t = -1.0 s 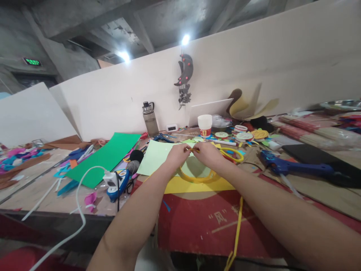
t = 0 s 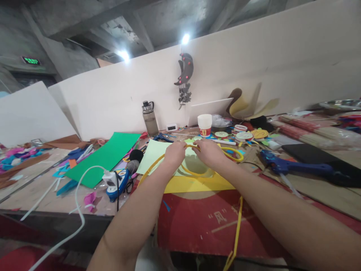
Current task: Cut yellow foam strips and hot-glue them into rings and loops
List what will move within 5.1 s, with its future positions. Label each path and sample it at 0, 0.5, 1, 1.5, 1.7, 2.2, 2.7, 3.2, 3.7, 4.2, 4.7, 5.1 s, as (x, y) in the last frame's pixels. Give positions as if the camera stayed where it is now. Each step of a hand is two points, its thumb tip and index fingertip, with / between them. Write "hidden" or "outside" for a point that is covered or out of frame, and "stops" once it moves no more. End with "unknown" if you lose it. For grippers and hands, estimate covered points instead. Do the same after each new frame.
right hand: (194, 148)/(195, 146) (194, 147)/(197, 151) (196, 148)/(198, 151) (195, 147)/(198, 150) (197, 148)/(199, 152) (194, 150)/(196, 154) stops

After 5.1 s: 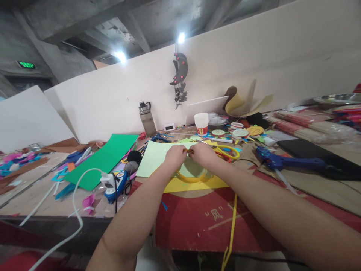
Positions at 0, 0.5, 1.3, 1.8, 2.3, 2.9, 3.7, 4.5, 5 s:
long yellow foam strip: (188, 151) (188, 152) (187, 150) (181, 146) (180, 140) (180, 145) (185, 144) (182, 144) (181, 144)
left hand: (184, 152)/(186, 154) (186, 152)/(187, 157) (183, 148)/(183, 151) (172, 146)/(174, 145) (168, 143)/(172, 140) (172, 147)/(174, 149) (177, 147)/(179, 149) (173, 149)/(175, 148) (173, 149)/(174, 145)
right hand: (191, 151)/(192, 154) (190, 152)/(192, 153) (191, 150)/(189, 152) (176, 172)/(177, 169) (192, 154)/(188, 154) (189, 152)/(189, 154) (192, 145)/(192, 149) (190, 147)/(190, 149) (190, 149)/(190, 150)

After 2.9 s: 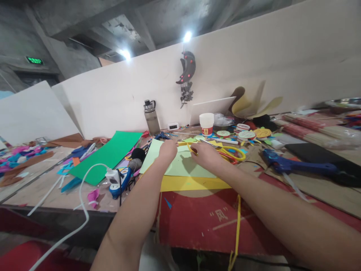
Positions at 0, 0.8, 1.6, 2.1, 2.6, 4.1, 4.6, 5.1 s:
left hand: (176, 146)/(178, 148) (182, 146)/(184, 148) (178, 148)/(179, 147) (177, 147)/(178, 144) (177, 145)/(178, 143) (187, 145)/(189, 151) (185, 150)/(189, 148) unknown
right hand: (194, 152)/(194, 153) (197, 145)/(196, 148) (195, 147)/(195, 148) (195, 149)/(194, 149) (195, 145)/(197, 145) (195, 143)/(191, 143) (195, 145)/(191, 144) (195, 145)/(194, 146)

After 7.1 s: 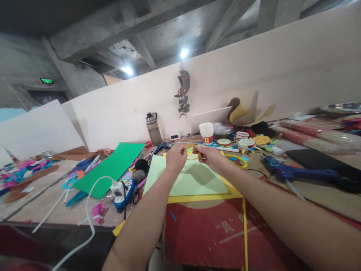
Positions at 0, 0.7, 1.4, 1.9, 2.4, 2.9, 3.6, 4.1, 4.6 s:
long yellow foam strip: (192, 152) (190, 152) (192, 155) (194, 154) (195, 156) (178, 152) (172, 148) (167, 147) (174, 150)
red and yellow scissors: (234, 160) (234, 160) (234, 160) (234, 160) (234, 160) (222, 155) (208, 149) (203, 157) (201, 160)
left hand: (185, 150)/(188, 150) (184, 151)/(186, 151) (189, 151)/(190, 151) (193, 153)/(195, 153) (191, 154)/(192, 154) (179, 148)/(180, 148) (175, 147)/(176, 147) (173, 146)/(173, 146) (178, 148)/(178, 148)

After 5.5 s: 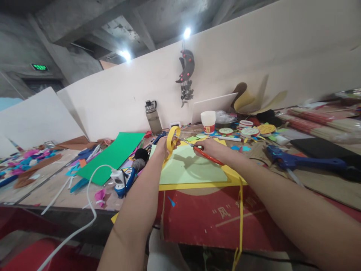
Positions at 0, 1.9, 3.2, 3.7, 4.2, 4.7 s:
short yellow foam strip: hidden (189, 141) (194, 141) (193, 141) (189, 127) (192, 127)
red and yellow scissors: (199, 150) (212, 158) stops
left hand: (176, 138)/(177, 138) (184, 146)/(186, 140) (192, 143)/(194, 144) (193, 144)/(194, 146) (186, 141)/(190, 140) (189, 142)/(192, 142)
right hand: (195, 150)/(194, 150) (191, 157)/(187, 154) (197, 140)/(196, 143) (197, 141)/(196, 144) (201, 129)/(198, 128) (200, 130)/(199, 134)

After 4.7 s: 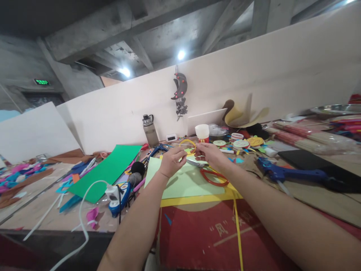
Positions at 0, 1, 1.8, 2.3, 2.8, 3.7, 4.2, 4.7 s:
short yellow foam strip: (188, 142) (191, 149) (191, 144) (188, 141) (189, 142) (208, 150) (219, 155) (220, 134)
blue hot glue gun: (284, 173) (284, 173) (274, 171) (278, 169) (263, 164) (236, 154) (269, 140) hidden
small brown cardboard piece: (249, 166) (249, 166) (249, 166) (249, 166) (235, 159) (216, 150) (229, 146) (233, 167)
left hand: (185, 156)/(189, 156) (188, 156)/(188, 156) (188, 153)/(188, 153) (190, 155)/(188, 156) (188, 152)/(186, 154) (211, 153)/(208, 156) (219, 155)/(218, 157) (224, 144)/(223, 146)
right hand: (195, 144)/(194, 148) (195, 149)/(192, 147) (272, 160)/(282, 167) (297, 171)/(283, 162) unknown

